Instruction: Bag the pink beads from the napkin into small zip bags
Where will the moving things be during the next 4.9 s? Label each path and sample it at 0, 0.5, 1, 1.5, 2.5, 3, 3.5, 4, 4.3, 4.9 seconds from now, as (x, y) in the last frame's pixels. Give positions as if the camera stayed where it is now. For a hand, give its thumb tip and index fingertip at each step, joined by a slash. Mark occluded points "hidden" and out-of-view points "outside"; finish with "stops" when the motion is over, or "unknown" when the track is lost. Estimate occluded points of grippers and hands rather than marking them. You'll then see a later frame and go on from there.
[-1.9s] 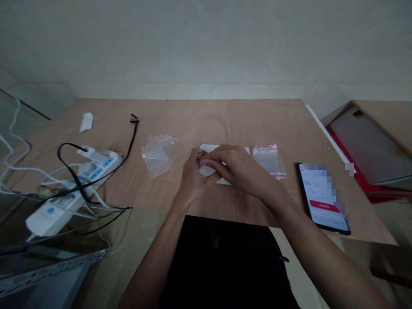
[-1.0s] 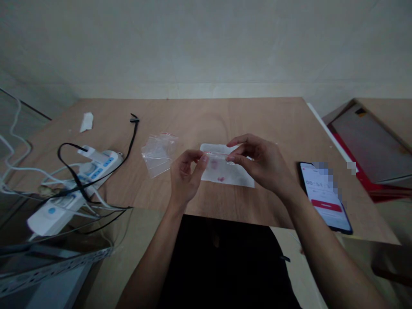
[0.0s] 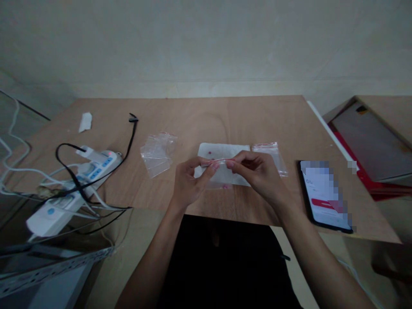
small clear zip bag: (220, 174) (267, 160) stops
small clear zip bag: (160, 149) (162, 146) (168, 142) (178, 172) (186, 171) (189, 174) (198, 169) (197, 168) (208, 171) (218, 173)
pinch of pink beads: (225, 186) (275, 174) (273, 174) hidden hidden hidden hidden hidden hidden hidden
pinch of pink beads: hidden hidden hidden (215, 160) (215, 160) (216, 157) (195, 165) (204, 172) (208, 176) (217, 183)
left hand: (219, 165)/(219, 167) (177, 146)/(158, 138) (181, 141)/(169, 135) (193, 176)/(178, 154) (197, 175)/(187, 155) (210, 178)/(191, 159) (217, 174)/(202, 162) (220, 173)/(201, 164) (210, 171)/(201, 162) (213, 164)/(210, 164)
right hand: (223, 165)/(229, 171) (272, 139)/(274, 137) (270, 145)/(272, 138) (210, 169)/(210, 164) (221, 154)/(217, 154) (220, 155)/(217, 157) (200, 168)/(194, 171) (199, 177)/(197, 180) (214, 170)/(217, 170) (227, 161)/(239, 142)

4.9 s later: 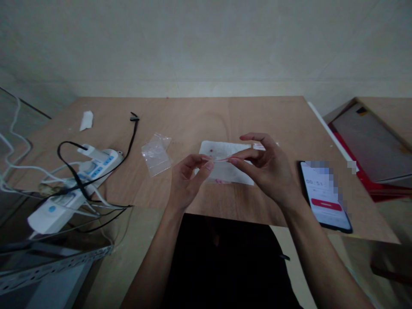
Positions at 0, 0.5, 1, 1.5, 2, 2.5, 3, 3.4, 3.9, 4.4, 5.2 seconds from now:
small clear zip bag: (220, 171) (222, 174) (225, 178) (261, 168) (274, 159) stops
small clear zip bag: (158, 148) (158, 148) (158, 148) (158, 148) (162, 143) (181, 151) (203, 170) (206, 177) (210, 180) (211, 186) (215, 190)
pinch of pink beads: (219, 181) (232, 183) (244, 184) (254, 185) (272, 173) hidden hidden hidden hidden hidden hidden
left hand: (215, 163)/(212, 163) (223, 166)/(219, 169) (226, 173)/(225, 176) (187, 161)/(191, 167) (175, 143)/(158, 138) (196, 157)/(183, 137) (218, 182)/(208, 151) (222, 188)/(215, 156) (220, 196)/(214, 172) (215, 197)/(215, 180) (220, 203)/(218, 192)
right hand: (230, 160)/(241, 141) (225, 166)/(235, 148) (226, 175)/(231, 156) (259, 154)/(264, 145) (279, 140)/(291, 131) (246, 147)/(242, 143) (217, 169)/(216, 165) (211, 177)/(205, 178) (217, 192)/(216, 188) (222, 191)/(226, 196) (229, 207)/(228, 204)

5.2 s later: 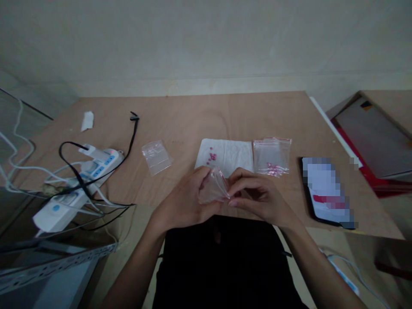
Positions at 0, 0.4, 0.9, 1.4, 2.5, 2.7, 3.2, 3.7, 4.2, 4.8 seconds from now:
small clear zip bag: (214, 187) (215, 191) (216, 195) (216, 187) (220, 188) (216, 190) (210, 193) (197, 210) (184, 210) (175, 191)
left hand: (220, 201)/(218, 190) (223, 205)/(223, 191) (225, 215)/(227, 192) (215, 198)/(220, 197) (206, 197)/(220, 193) (203, 199)/(217, 196) (213, 213)/(211, 192) (210, 217)/(204, 202) (202, 213)/(195, 202) (193, 194)/(184, 183)
right hand: (228, 205)/(227, 201) (227, 209)/(225, 202) (230, 197)/(227, 197) (227, 194)/(220, 188) (221, 191)/(218, 194) (223, 190)/(216, 199) (217, 203)/(212, 206) (217, 206)/(209, 200) (213, 158)/(210, 158) (214, 155)/(211, 158)

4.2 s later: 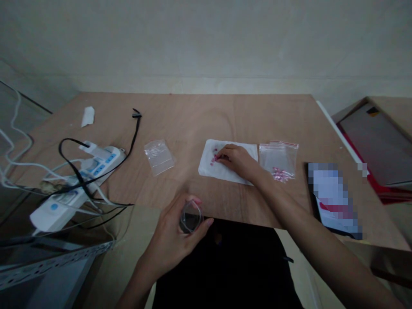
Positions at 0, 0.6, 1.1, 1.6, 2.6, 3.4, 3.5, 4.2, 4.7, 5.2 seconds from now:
small clear zip bag: (191, 216) (180, 195) (188, 180) (183, 186) (191, 185) (217, 183) (219, 181) (229, 186) (237, 194) (279, 161)
pinch of pink beads: (216, 158) (215, 156) (204, 166) (220, 165) (185, 189) (213, 197) (215, 194) (234, 199) (246, 209) (286, 177)
left hand: (207, 218)/(199, 207) (197, 198)/(189, 186) (203, 182)/(193, 169) (196, 185)/(188, 178) (208, 192)/(198, 175) (212, 174)/(209, 176) (212, 172)/(210, 175) (228, 176)/(224, 179) (235, 182)/(235, 184) (205, 181)/(207, 171)
right hand: (217, 160)/(214, 159) (218, 157)/(215, 160) (206, 164)/(204, 165) (221, 165)/(218, 165) (193, 192)/(189, 192) (230, 172)/(228, 164) (232, 172)/(230, 158) (235, 177)/(233, 177) (237, 182)/(235, 186) (282, 149)/(283, 142)

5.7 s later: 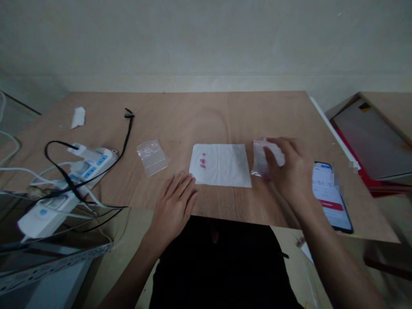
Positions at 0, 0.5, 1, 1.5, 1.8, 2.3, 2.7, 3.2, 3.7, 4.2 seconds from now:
small clear zip bag: (153, 158) (153, 158) (152, 162) (163, 167) (170, 170) (186, 170) (193, 178) (194, 189) (192, 181) (193, 192)
left hand: (196, 195)/(197, 181) (164, 167)/(155, 159) (133, 162)/(142, 163) (145, 160)/(152, 166) (152, 162)/(165, 169) (167, 170)/(167, 179) (191, 176)/(193, 184) (193, 176)/(190, 186) (194, 182)/(190, 183) (190, 190)/(189, 200)
right hand: (263, 153)/(261, 145) (226, 179)/(219, 177) (208, 170)/(199, 165) (184, 161)/(182, 155) (182, 170)/(186, 159) (195, 175)/(195, 172) (192, 185)/(196, 186) (187, 189)/(198, 181) (186, 190)/(196, 180) (199, 185)/(189, 187)

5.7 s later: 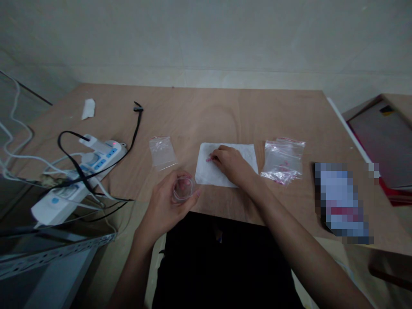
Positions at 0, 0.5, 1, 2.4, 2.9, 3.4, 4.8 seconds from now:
small clear zip bag: (183, 189) (197, 178) (204, 199) (206, 191) (223, 182) (244, 172) (251, 178)
pinch of pink beads: (210, 158) (198, 166) hidden hidden (223, 191) (252, 182) (254, 194)
left hand: (198, 189)/(190, 181) (210, 180)/(202, 167) (215, 200)/(212, 184) (221, 197)/(196, 176) (218, 170)/(213, 172) (234, 158)/(234, 165) (248, 161)/(246, 168)
right hand: (214, 159)/(210, 160) (204, 166)/(200, 168) (210, 201)/(201, 206) (217, 189)/(217, 185) (238, 170)/(244, 150) (257, 161)/(255, 164) (258, 163)/(257, 167)

